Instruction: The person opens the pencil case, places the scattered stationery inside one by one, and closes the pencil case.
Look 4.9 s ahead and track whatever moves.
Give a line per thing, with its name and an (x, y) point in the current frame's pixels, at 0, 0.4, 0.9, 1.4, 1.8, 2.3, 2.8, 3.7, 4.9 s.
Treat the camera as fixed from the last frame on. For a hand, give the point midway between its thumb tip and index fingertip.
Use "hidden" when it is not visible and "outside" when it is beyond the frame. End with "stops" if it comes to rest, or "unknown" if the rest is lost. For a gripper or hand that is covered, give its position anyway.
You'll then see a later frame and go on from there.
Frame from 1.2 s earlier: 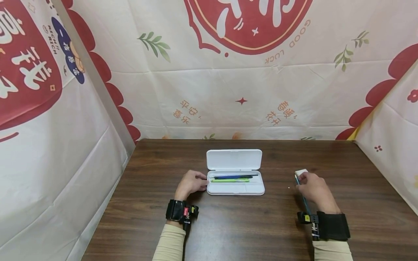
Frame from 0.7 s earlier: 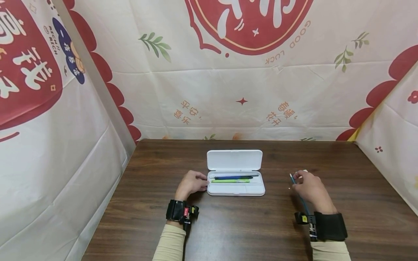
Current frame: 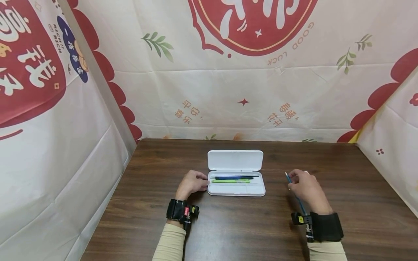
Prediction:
blue pencil: (296, 193) (292, 191) (288, 189) (278, 183) (266, 173) (257, 172) (248, 172) (235, 171) (220, 172)
right hand: (296, 182) (292, 180) (287, 179) (279, 178) (272, 175) (263, 173) (253, 172) (239, 172) (226, 173)

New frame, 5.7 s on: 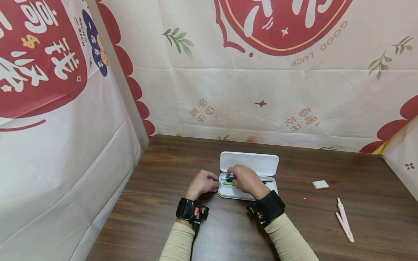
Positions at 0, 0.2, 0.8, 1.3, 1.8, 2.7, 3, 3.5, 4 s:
blue pencil: (230, 178) (230, 178) (229, 179) (229, 180) (228, 180) (241, 182) stops
right hand: (237, 179) (237, 179) (239, 181) (239, 182) (239, 182) (241, 182) (241, 182) (245, 180) (253, 178)

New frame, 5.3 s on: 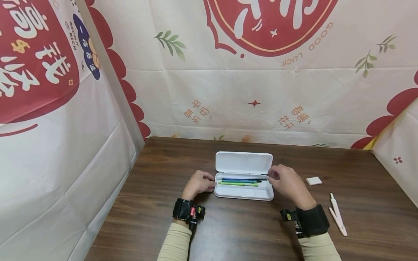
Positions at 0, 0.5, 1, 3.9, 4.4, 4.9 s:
right hand: (275, 178) (300, 180) (315, 182) unknown

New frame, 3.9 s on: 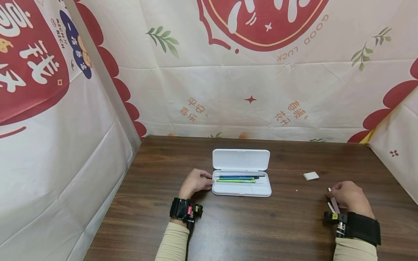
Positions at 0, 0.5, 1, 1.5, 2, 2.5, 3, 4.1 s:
pink drawing compass: hidden (334, 206) (331, 203) (328, 201) (319, 197) (312, 195) (305, 194) (286, 190)

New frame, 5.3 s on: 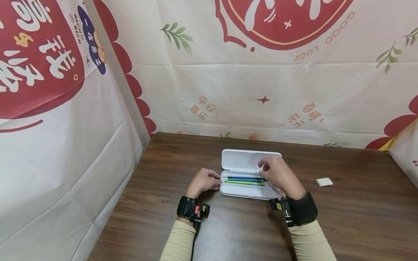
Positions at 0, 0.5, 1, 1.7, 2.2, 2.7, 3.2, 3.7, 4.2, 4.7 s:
pink drawing compass: (274, 186) (264, 183) (257, 182) (249, 182) (234, 173) (231, 176) (229, 178) (228, 181) stops
right hand: (265, 170) (255, 168) (248, 169) (244, 170) (239, 174) (238, 178) (236, 180) (236, 182) (236, 184) (236, 186)

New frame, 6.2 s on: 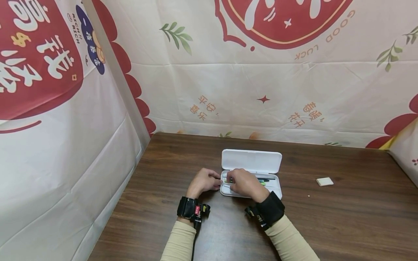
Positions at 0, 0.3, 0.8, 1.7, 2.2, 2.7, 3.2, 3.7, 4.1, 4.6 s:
pink drawing compass: (229, 185) (230, 186) (245, 191) stops
right hand: (237, 185) (238, 184) (242, 182) (258, 177) (270, 173) (283, 171) (299, 169) (309, 170) (315, 171) (322, 172)

